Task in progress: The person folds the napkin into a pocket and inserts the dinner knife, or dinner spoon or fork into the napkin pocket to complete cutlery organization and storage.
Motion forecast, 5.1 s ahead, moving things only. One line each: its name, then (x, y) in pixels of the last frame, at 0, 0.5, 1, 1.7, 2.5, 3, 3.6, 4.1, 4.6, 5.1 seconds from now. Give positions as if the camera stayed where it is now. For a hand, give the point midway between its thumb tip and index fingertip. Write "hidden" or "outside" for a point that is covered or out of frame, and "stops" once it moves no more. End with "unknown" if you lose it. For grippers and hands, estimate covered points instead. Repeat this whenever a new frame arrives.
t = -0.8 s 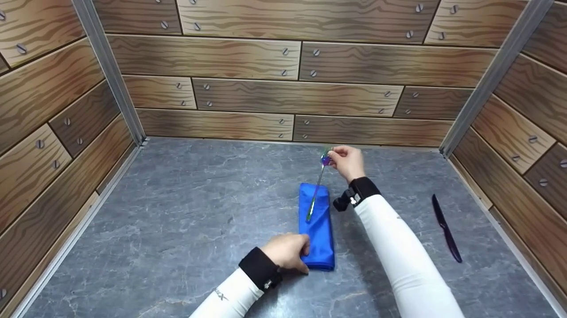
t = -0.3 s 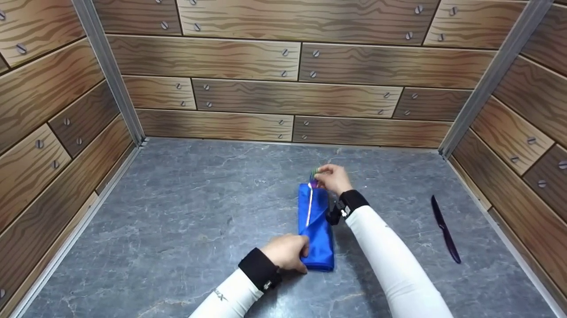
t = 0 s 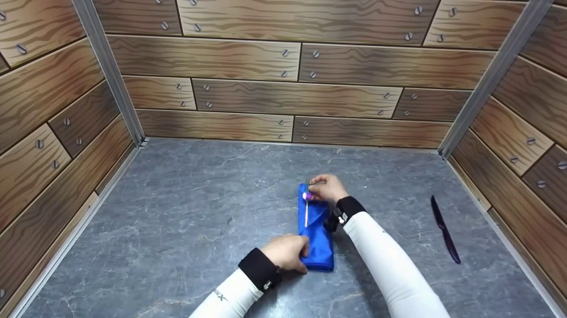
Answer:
dark purple dinner knife: (445, 229) (445, 229) (445, 229) (445, 229) (445, 229) (445, 229) (446, 227) (438, 226) (435, 225) (433, 222)
right hand: (317, 191) (314, 201) (314, 205) (321, 195) (402, 195) (434, 206) (447, 228) (439, 228) stops

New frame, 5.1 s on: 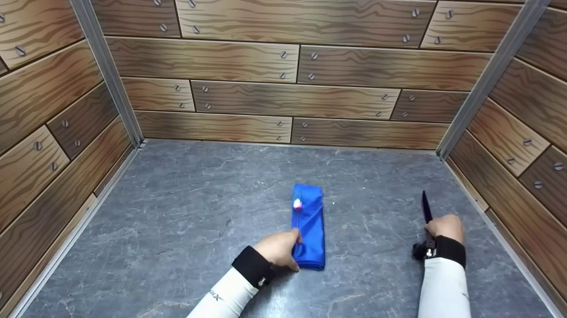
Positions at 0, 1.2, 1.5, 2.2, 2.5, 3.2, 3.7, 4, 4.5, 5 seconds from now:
dark purple dinner knife: (430, 223) (348, 194) (328, 202) (313, 212) (315, 212) (320, 192) (321, 183) (319, 186) (318, 194) (311, 209)
left hand: (306, 259) (319, 227) (323, 226) (324, 235) (325, 235) (316, 244) (310, 262) stops
right hand: (436, 228) (350, 199) (331, 206) (323, 203) (328, 185) (332, 168) (337, 164) (333, 168) (333, 174) (322, 191)

